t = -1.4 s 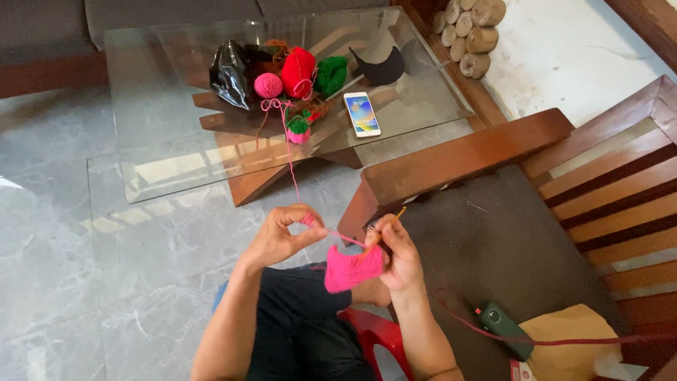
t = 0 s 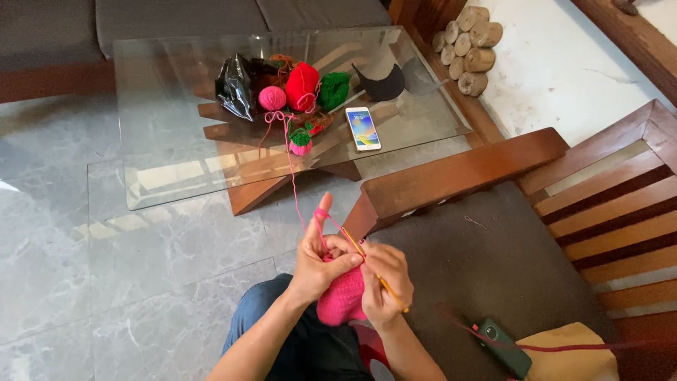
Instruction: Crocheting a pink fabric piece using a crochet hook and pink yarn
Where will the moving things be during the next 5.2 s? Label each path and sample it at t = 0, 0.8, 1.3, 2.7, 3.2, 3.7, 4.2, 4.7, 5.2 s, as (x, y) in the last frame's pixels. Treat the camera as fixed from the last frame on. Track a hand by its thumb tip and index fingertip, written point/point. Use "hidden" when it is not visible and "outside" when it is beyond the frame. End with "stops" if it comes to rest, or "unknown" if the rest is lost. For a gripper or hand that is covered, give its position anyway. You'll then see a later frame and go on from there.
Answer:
pink crocheted fabric piece: (342, 295) (373, 272) (361, 277) (344, 253) (337, 251) (323, 275) (340, 283) (335, 277) (340, 284)
orange metal crochet hook: (374, 269) (417, 247) (398, 252) (403, 241) (397, 249) (375, 272) (370, 269) (401, 275) (400, 246)
left hand: (359, 256)/(328, 198) (340, 230)/(354, 246) (380, 261)/(359, 206) (360, 262)/(368, 239) (354, 258)/(357, 251) (349, 244)/(353, 241) (361, 250)/(356, 217) (362, 263)/(362, 225) (364, 261)/(361, 242)
right hand: (370, 265)/(368, 261) (405, 240)/(402, 237) (392, 245)/(391, 239) (405, 240)/(396, 241) (387, 245)/(381, 247) (362, 259)/(361, 254) (358, 261)/(361, 257) (391, 269)/(385, 262) (401, 244)/(395, 245)

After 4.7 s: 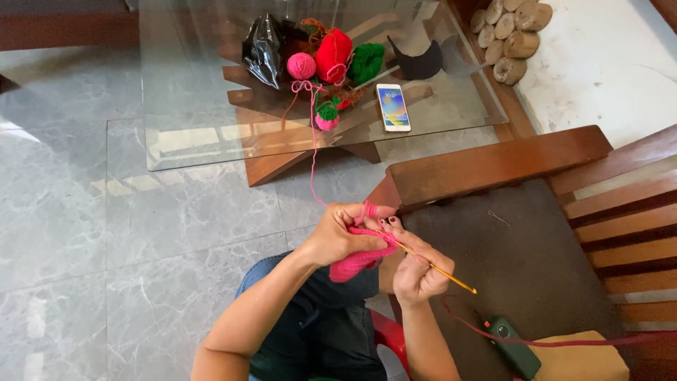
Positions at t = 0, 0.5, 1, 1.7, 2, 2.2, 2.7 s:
pink crocheted fabric piece: (359, 259) (364, 267) (364, 259) (357, 262) (353, 264) (358, 276) (376, 243)
orange metal crochet hook: (432, 265) (430, 234) (412, 240) (427, 245) (438, 249) (436, 235) (404, 240)
left hand: (389, 247)/(392, 208) (392, 246)/(390, 226) (393, 233)/(370, 172) (384, 244)/(365, 171) (383, 247)/(385, 184) (385, 253)/(394, 197) (392, 233)/(374, 180)
right hand: (421, 257)/(414, 249) (433, 232)/(425, 233) (405, 229)/(401, 231) (421, 237)/(414, 243) (429, 242)/(425, 241) (436, 235)/(430, 235) (400, 237)/(398, 230)

